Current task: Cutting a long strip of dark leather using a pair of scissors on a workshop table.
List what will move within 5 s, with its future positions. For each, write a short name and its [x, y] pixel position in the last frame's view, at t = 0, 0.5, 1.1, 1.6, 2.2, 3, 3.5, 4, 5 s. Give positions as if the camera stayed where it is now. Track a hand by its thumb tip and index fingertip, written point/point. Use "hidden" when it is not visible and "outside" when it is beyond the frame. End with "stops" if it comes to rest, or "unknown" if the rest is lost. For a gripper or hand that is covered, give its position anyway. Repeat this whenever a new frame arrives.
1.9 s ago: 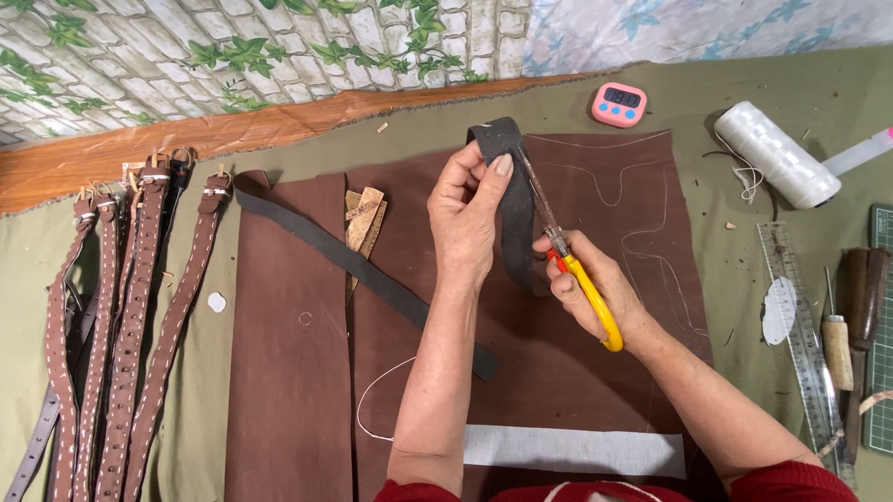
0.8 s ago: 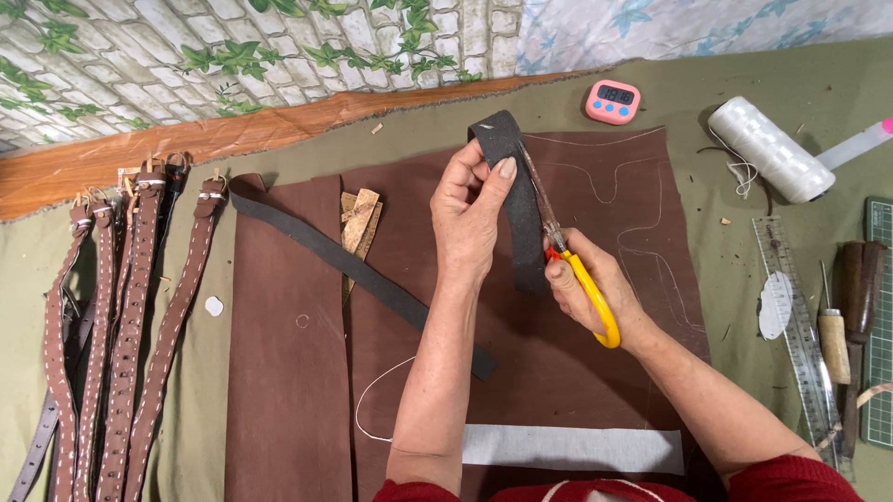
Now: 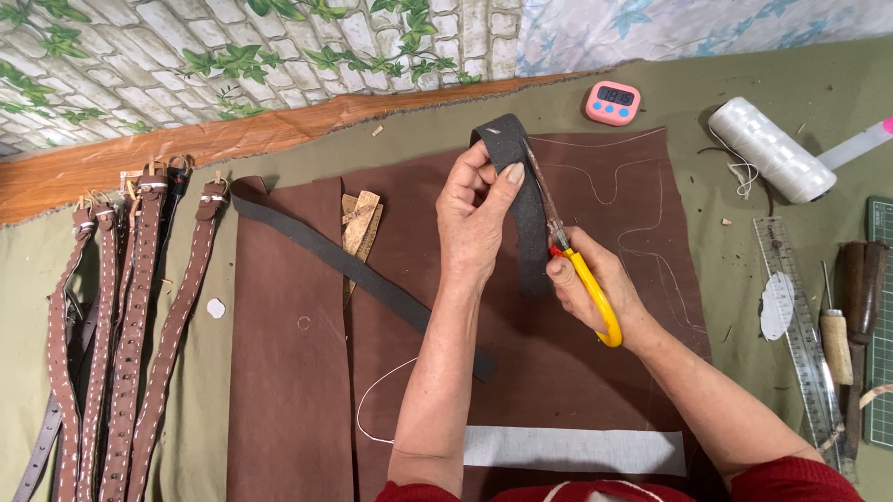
yellow-handled scissors: [564, 245] [553, 255] [549, 257] [554, 256] [554, 254] [557, 252] [560, 254] [561, 248] [567, 245]
long dark leather strip: [527, 205] [504, 210] [498, 205] [504, 206] [508, 208] [514, 209] [516, 210] [521, 210] [530, 212]
left hand: [520, 168]/[500, 137] [463, 157]/[473, 150] [469, 153]/[470, 143] [481, 153]/[480, 142] [485, 155]/[485, 144] [496, 158]/[493, 144] [498, 160]/[493, 144] [503, 162]/[498, 146] [517, 165]/[507, 142]
right hand: [552, 265]/[540, 257] [537, 277]/[540, 261] [538, 284]/[535, 266] [544, 277]/[539, 268] [549, 278]/[535, 263] [548, 275]/[534, 261] [545, 274]/[538, 268] [554, 272]/[538, 260] [555, 264]/[543, 260]

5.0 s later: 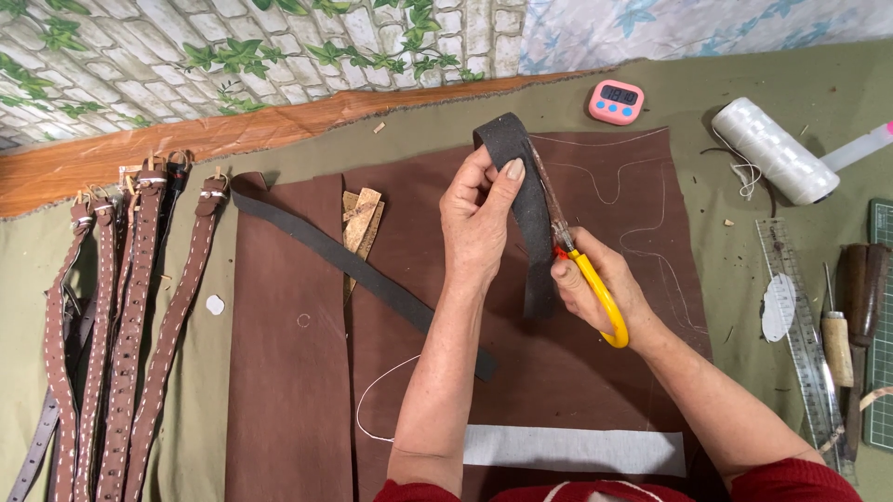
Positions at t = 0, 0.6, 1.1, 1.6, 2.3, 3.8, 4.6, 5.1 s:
long dark leather strip: [532, 211] [509, 213] [516, 212] [515, 211] [527, 212] [509, 217] [515, 217] [523, 218]
left hand: [520, 164]/[510, 140] [482, 151]/[481, 145] [501, 159]/[494, 144] [499, 160]/[490, 140] [513, 162]/[501, 138] [484, 155]/[478, 142] [495, 157]/[487, 142] [507, 159]/[498, 145]
right hand: [556, 263]/[544, 259] [544, 274]/[534, 257] [552, 276]/[537, 257] [548, 272]/[539, 259] [551, 271]/[541, 260] [541, 278]/[538, 261] [543, 274]/[541, 260] [548, 270]/[542, 260]

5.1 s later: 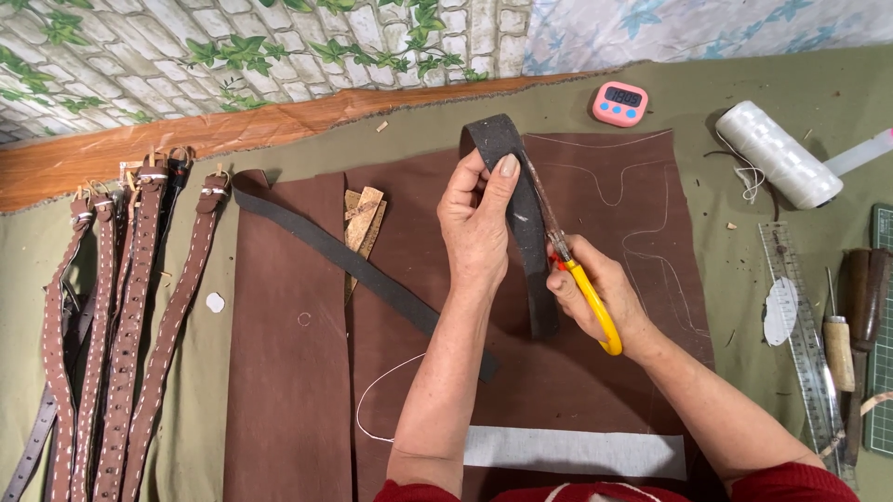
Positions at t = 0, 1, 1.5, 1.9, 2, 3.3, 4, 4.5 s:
long dark leather strip: [526, 220] [535, 219] [536, 221] [517, 225] [509, 227] [522, 223] [528, 221] [535, 220]
left hand: [511, 161]/[502, 146] [521, 165]/[510, 145] [524, 166]/[508, 140] [487, 156]/[489, 138] [473, 154]/[474, 139] [501, 160]/[493, 142] [506, 162]/[497, 145] [520, 165]/[512, 149]

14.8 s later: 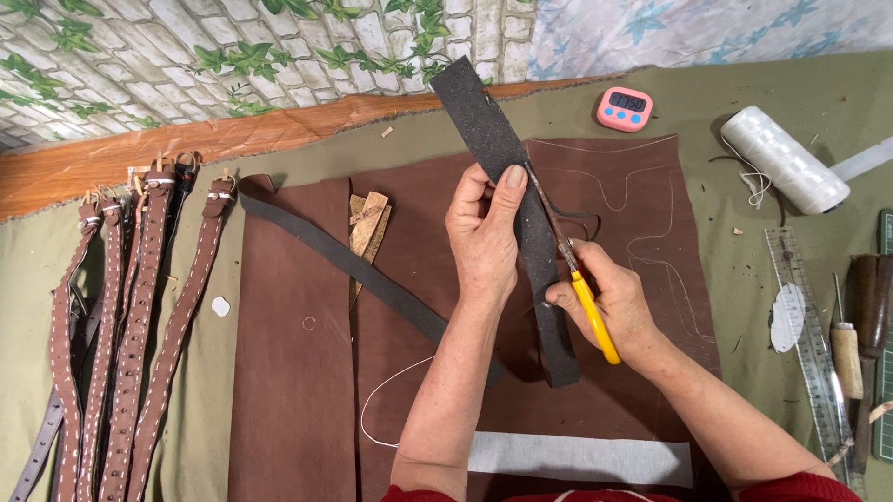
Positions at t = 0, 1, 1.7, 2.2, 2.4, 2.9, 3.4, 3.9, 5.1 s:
long dark leather strip: [534, 227] [537, 226] [537, 231] [543, 232] [543, 232] [543, 233] [548, 235] stops
left hand: [518, 170]/[515, 164] [523, 174]/[517, 170] [524, 171]/[517, 164] [530, 174]/[524, 179] [531, 174]/[525, 178] [532, 174]/[526, 180] [537, 176]/[531, 180] [534, 178]/[526, 182] [519, 170]/[520, 172]

